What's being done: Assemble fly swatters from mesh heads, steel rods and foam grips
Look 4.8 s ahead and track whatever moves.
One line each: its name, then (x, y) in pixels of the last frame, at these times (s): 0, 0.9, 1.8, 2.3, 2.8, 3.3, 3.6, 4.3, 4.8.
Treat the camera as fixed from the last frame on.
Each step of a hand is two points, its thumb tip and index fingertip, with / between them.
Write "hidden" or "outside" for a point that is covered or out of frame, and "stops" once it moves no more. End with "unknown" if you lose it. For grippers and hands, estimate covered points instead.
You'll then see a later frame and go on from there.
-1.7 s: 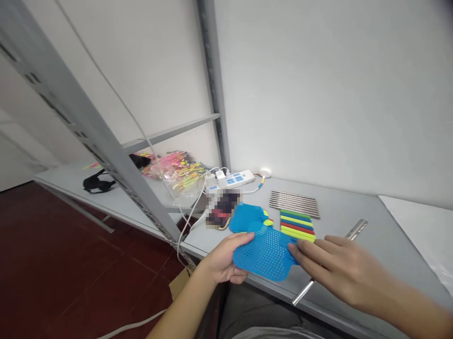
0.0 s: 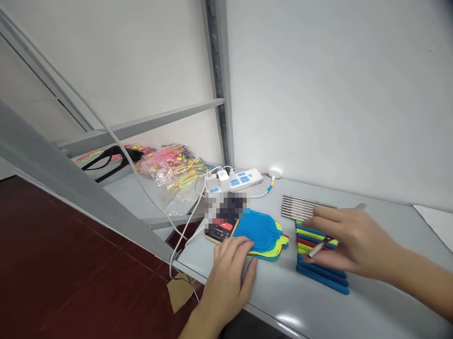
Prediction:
telescopic steel rod: (335, 233) outside (380, 294) (317, 188) (307, 195) stops
left hand: (252, 263)/(257, 247) (373, 256)/(411, 282) (360, 283)/(360, 301) (353, 284)/(347, 271) (335, 271)/(342, 280) (358, 298)/(340, 280) (355, 305)/(341, 278) (353, 304)/(347, 260) (351, 301)/(348, 273)
right hand: (306, 254)/(307, 234) outside (413, 316)/(386, 292) (325, 189)/(323, 190) (310, 192)/(307, 196) (313, 191)/(307, 197) (341, 209)/(332, 199) (383, 311)/(380, 269) (390, 314)/(383, 273)

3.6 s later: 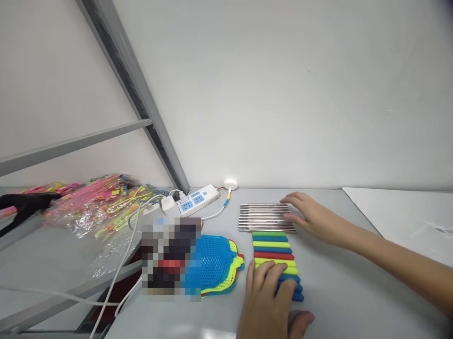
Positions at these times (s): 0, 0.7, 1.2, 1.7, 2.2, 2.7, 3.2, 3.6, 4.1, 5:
telescopic steel rod: (264, 204) (264, 204) (264, 204) (264, 204) (264, 204) (264, 204) (263, 206) (265, 207) (286, 192) (389, 232)
blue foam grip: (296, 297) (296, 297) (296, 297) (296, 297) (294, 306) (301, 320) (305, 318) (280, 307) (254, 292) (352, 282)
left hand: (312, 318)/(298, 290) (307, 323)/(292, 274) (303, 322)/(296, 288) (303, 325)/(301, 309) (307, 332)/(307, 330) outside (304, 331)/(308, 327) (274, 308)/(273, 286) (257, 300)/(266, 314) (348, 235)/(354, 245)
right hand: (285, 215)/(280, 205) (336, 312)/(329, 263) (341, 313)/(331, 267) (343, 313)/(332, 271) (341, 311)/(331, 271) (340, 311)/(327, 273) (250, 205)/(250, 203) (242, 209)/(241, 205) (259, 194)/(258, 196) (418, 208)/(398, 223)

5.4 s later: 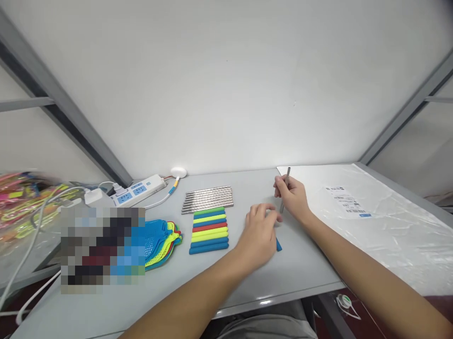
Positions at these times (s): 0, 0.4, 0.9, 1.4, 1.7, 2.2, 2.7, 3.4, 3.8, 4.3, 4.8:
telescopic steel rod: (285, 190) (282, 189) (284, 187) (279, 191) (272, 195) (275, 204) (278, 199) (278, 207) (276, 206) (275, 200) (271, 201)
blue foam grip: (277, 244) (283, 241) (266, 213) (267, 213) (267, 210) (266, 218) (261, 215) (261, 218) (263, 218) (270, 211) (276, 226)
left hand: (273, 228)/(285, 222) (287, 244)/(285, 244) (269, 211)/(269, 214) (269, 210)/(270, 215) (268, 209)/(268, 213) (275, 215)/(275, 216) (242, 194)/(261, 203) (240, 198)/(262, 211) (250, 199)/(264, 213) (266, 214)/(267, 215) (211, 239)/(224, 227)
right hand: (279, 179)/(279, 189) (274, 181)/(272, 195) (283, 173)/(277, 188) (273, 179)/(273, 196) (263, 188)/(263, 205) (272, 179)/(269, 192) (282, 176)/(278, 193) (271, 190)/(271, 208) (270, 189)/(269, 207) (264, 193)/(269, 209) (265, 196)/(270, 210)

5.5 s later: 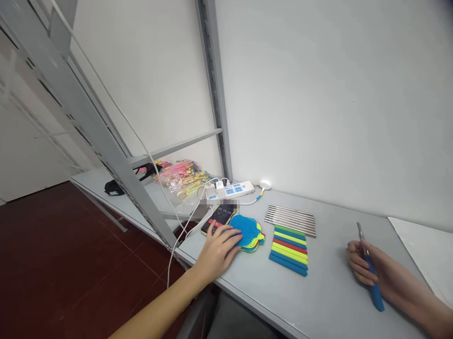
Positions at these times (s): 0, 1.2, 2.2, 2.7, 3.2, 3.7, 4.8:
blue mesh swatter head: (243, 230) (318, 269) (298, 225) (289, 223) (289, 228) (282, 219) (282, 213)
telescopic steel rod: hidden (360, 255) (346, 244) (332, 251) (336, 250) (331, 246) (322, 242)
blue foam grip: hidden (374, 292) hidden hidden hidden (355, 263) (339, 258)
left hand: (239, 247)/(245, 238) (315, 235)/(313, 232) (303, 222)/(297, 230) (306, 228)/(301, 241) (312, 235)/(302, 255) (302, 225)/(299, 240) (312, 226)/(309, 236)

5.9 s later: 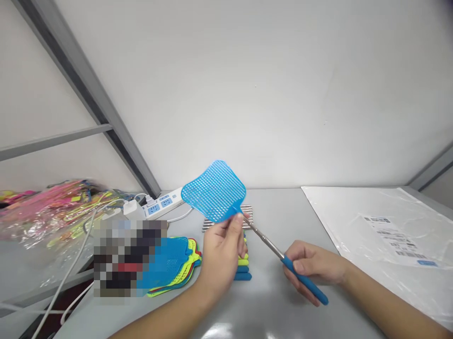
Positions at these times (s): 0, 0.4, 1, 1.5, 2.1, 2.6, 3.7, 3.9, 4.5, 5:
blue mesh swatter head: (214, 191) (232, 212) (197, 194) (189, 186) (129, 159) (116, 154) (73, 173) (69, 164) (66, 174) (87, 220)
telescopic steel rod: (265, 238) (289, 273) (267, 244) (256, 231) (227, 219) (215, 212) (199, 200) (193, 198) (183, 199) (245, 220)
blue foam grip: (306, 281) (339, 327) (335, 297) (317, 273) (321, 277) (329, 269) (347, 218) (346, 219) (322, 211) (363, 215)
left hand: (238, 211)/(245, 216) (256, 233)/(263, 241) (237, 211)/(242, 218) (255, 227)/(257, 230) (214, 202)/(224, 209) (184, 189)/(195, 195) (198, 194)/(208, 196) (188, 191)/(198, 194) (178, 191)/(188, 195) (233, 214)/(242, 215)
right hand: (290, 267)/(294, 290) (291, 277)/(292, 297) (280, 255)/(291, 272) (275, 247)/(285, 264) (281, 253)/(294, 266) (284, 251)/(298, 262) (301, 217)/(300, 218) (300, 216)/(302, 222) (316, 211)/(317, 216) (301, 217)/(308, 226)

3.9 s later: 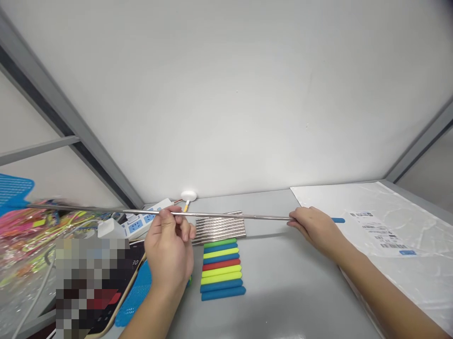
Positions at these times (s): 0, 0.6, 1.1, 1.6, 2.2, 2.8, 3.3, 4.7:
blue mesh swatter head: (11, 193) (9, 204) (43, 256) (134, 237) (162, 231) (182, 234) (181, 227) (165, 268)
telescopic steel rod: (177, 214) (166, 216) (236, 230) (268, 224) (282, 223) (293, 232) (291, 236) (273, 250)
blue foam grip: (335, 220) (312, 213) (350, 215) (375, 216) (388, 216) (387, 228) (389, 246) (338, 244)
left hand: (170, 207)/(182, 210) (158, 209)/(170, 211) (222, 228)/(232, 226) (222, 223)/(233, 223) (185, 225)/(204, 213) (208, 230)/(223, 228) (201, 220)/(218, 221) (194, 252)/(221, 255)
right hand: (291, 221)/(294, 226) (306, 213)/(307, 218) (293, 221)/(300, 230) (297, 219)/(310, 229) (296, 219)/(311, 231) (289, 223)/(306, 240) (280, 233)/(287, 239) (281, 250)/(276, 246)

